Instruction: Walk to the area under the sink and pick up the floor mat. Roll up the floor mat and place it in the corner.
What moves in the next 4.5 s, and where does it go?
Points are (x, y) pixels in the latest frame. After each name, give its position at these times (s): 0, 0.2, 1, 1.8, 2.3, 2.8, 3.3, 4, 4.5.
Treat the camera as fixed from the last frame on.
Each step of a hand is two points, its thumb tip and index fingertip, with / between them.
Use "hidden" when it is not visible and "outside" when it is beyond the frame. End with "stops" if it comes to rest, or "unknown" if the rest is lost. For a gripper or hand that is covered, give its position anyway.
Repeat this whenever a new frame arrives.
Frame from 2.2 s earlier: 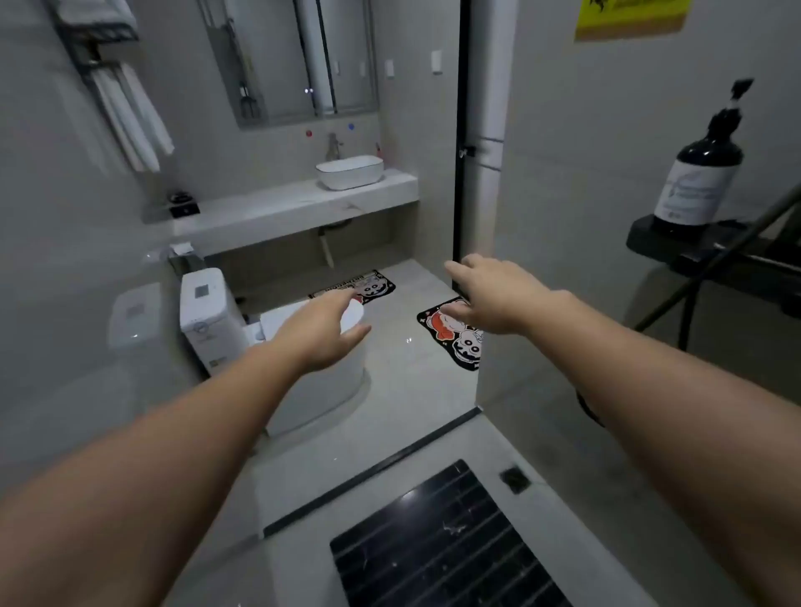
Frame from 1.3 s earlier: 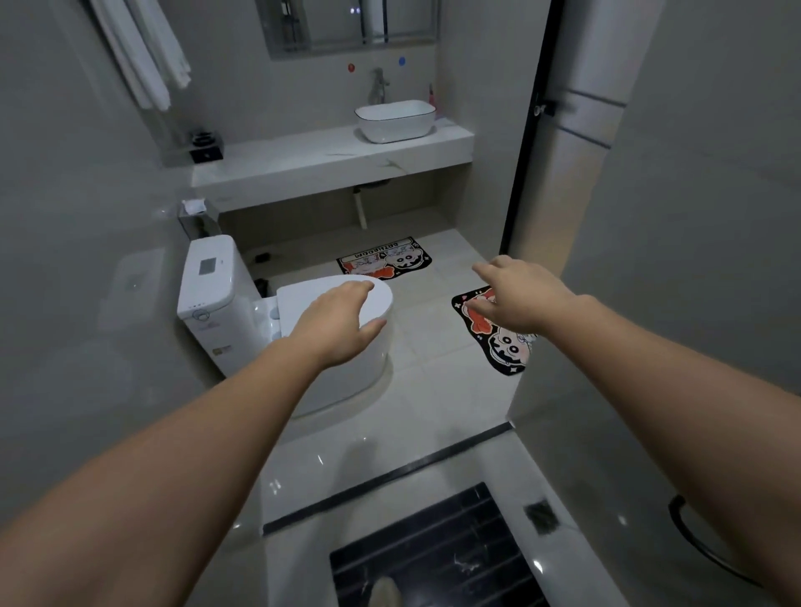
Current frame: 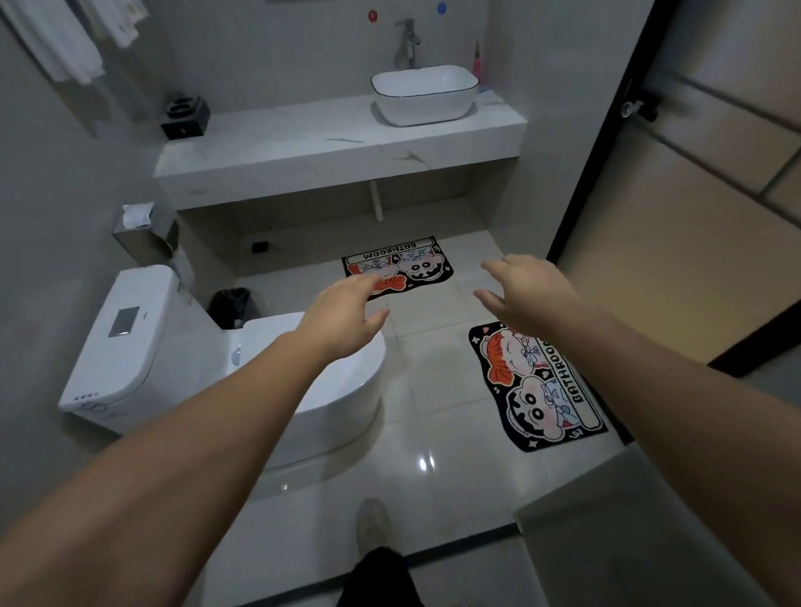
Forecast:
left hand: (390, 303)/(385, 267) (383, 273)/(377, 244) (384, 192)/(379, 177) (395, 157)/(388, 149) (377, 151)/(374, 146) (378, 158)/(375, 155) (385, 199)/(382, 197) (390, 240)/(390, 236) (392, 251)/(392, 246)
right hand: (476, 288)/(486, 264) (462, 261)/(469, 236) (445, 182)/(452, 166) (446, 144)/(447, 137) (423, 138)/(425, 136) (419, 145)/(418, 146) (413, 196)/(412, 196) (415, 237)/(415, 236) (434, 261)/(435, 263)

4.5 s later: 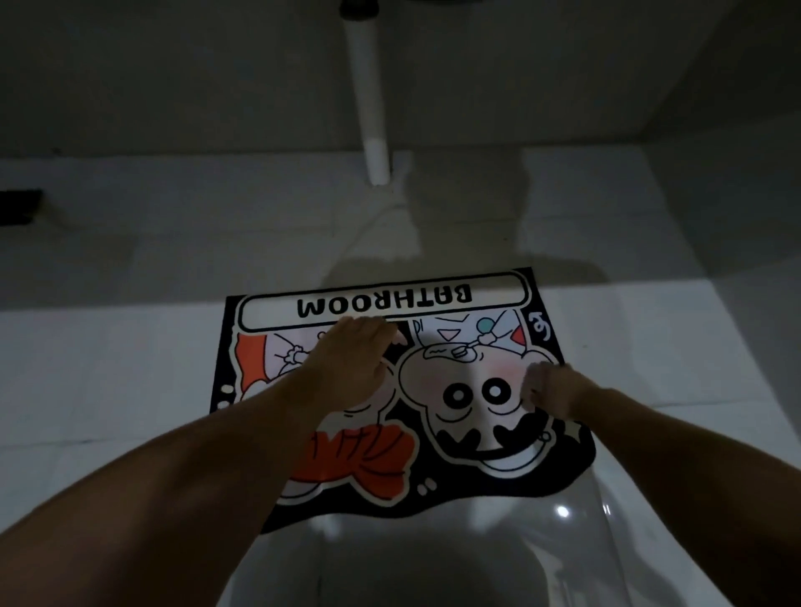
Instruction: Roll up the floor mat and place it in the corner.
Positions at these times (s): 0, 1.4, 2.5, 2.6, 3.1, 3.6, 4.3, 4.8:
black cartoon bathroom mat: (398, 390) (402, 373) (403, 354) (399, 354) (406, 352) (403, 349) (415, 343) (413, 335)
left hand: (378, 366)/(387, 335) (393, 259)/(410, 247) (373, 249)/(375, 236) (380, 253)/(369, 240) (319, 251)/(346, 227) (360, 259)/(381, 243) (384, 273)/(378, 245) (363, 266)/(380, 233)
right hand: (535, 402)/(533, 404) (476, 281)/(451, 218) (446, 250)/(401, 216) (413, 262)/(380, 201) (423, 255)/(388, 202) (432, 291)/(424, 260) (422, 273)/(415, 202) (453, 251)/(424, 217)

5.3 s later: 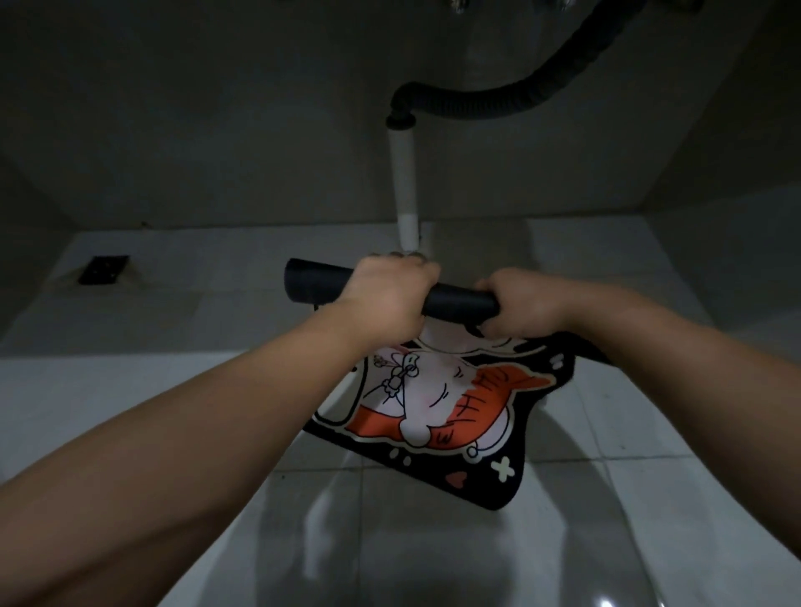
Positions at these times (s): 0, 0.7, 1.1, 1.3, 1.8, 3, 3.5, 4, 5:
black cartoon bathroom mat: (438, 360) (431, 344) (452, 344) (439, 342) (462, 339) (448, 330) (445, 327) (452, 324) (445, 336)
left hand: (423, 302)/(432, 281) (417, 309)/(429, 289) (418, 313)/(428, 293) (417, 313)/(427, 295) (423, 342)/(433, 295) (420, 315)/(432, 293) (417, 311)/(426, 291) (426, 345)/(438, 291) (415, 339)/(414, 310)
right hand: (478, 333)/(473, 319) (477, 327)/(468, 308) (480, 309)/(476, 283) (477, 353)/(469, 310) (483, 311)/(478, 294) (473, 347)/(463, 317) (470, 339)/(462, 299) (490, 306)/(484, 291) (466, 359)/(454, 312)

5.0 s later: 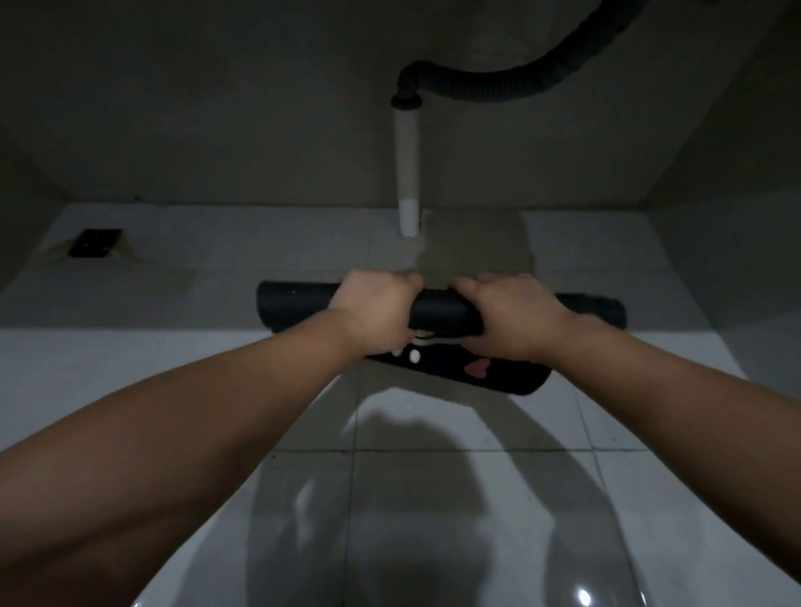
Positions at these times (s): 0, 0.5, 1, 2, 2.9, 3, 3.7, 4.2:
black cartoon bathroom mat: (444, 320) (457, 314) (444, 311) (563, 350) (665, 361) (677, 355) (687, 337) (693, 335)
left hand: (414, 322)/(413, 293) (429, 349)/(427, 310) (411, 318)/(419, 283) (561, 340)/(572, 320) (678, 353)/(702, 316) (675, 355)/(695, 325) (680, 379)/(705, 362) (690, 381)/(717, 366)
right hand: (464, 344)/(454, 297) (486, 320)/(474, 296) (484, 347)/(478, 315) (691, 441)/(665, 390) (746, 417)/(745, 402) (750, 398)/(748, 394) (749, 388)/(767, 378) (755, 400)/(754, 371)

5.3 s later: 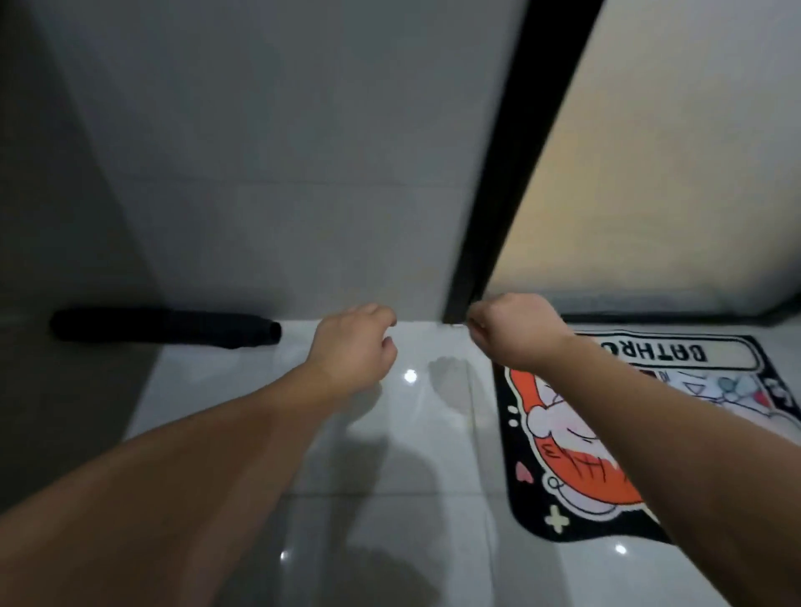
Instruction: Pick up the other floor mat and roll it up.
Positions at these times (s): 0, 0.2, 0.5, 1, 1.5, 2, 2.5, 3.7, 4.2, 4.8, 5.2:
black cartoon bathroom mat: (651, 428) (651, 428) (651, 428) (651, 428) (651, 428) (649, 426) (737, 433) (756, 433) (749, 438) (764, 439) (759, 441)
left hand: (393, 332)/(396, 313) (499, 355)/(500, 338) (715, 380)/(708, 364) (774, 385)/(784, 376) (771, 388)/outside (752, 376)/(781, 363) outside outside outside outside outside
right hand: (469, 318)/(480, 323) (583, 349)/(591, 359) (785, 405)/(777, 416) outside outside outside outside outside outside outside outside

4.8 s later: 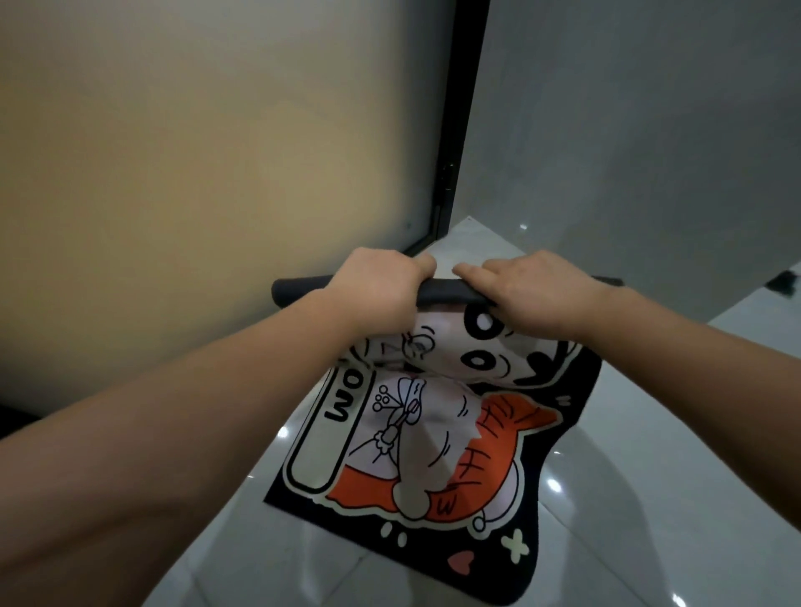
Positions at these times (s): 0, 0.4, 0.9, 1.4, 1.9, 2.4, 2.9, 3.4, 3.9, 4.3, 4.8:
black cartoon bathroom mat: (432, 407) (430, 411) (435, 408) (428, 411) (416, 387) (433, 373) (449, 372) (422, 353) (441, 348) (444, 343) (429, 330)
left hand: (412, 291)/(422, 276) (431, 311)/(421, 294) (443, 313)/(425, 291) (412, 319)/(422, 295) (419, 314)/(426, 289) (406, 302)/(416, 285) (425, 344)/(427, 308) (415, 310)/(422, 286) (406, 317)/(416, 296) (413, 323)/(421, 291) (410, 305)/(419, 286)
right hand: (471, 296)/(445, 254) (459, 315)/(462, 286) (445, 319)/(450, 281) (475, 320)/(469, 315) (470, 333)/(462, 319) (463, 320)/(458, 291) (477, 306)/(472, 292) (469, 338)/(461, 320) (466, 320)/(461, 296) (476, 316)/(468, 303) (466, 340)/(454, 295)

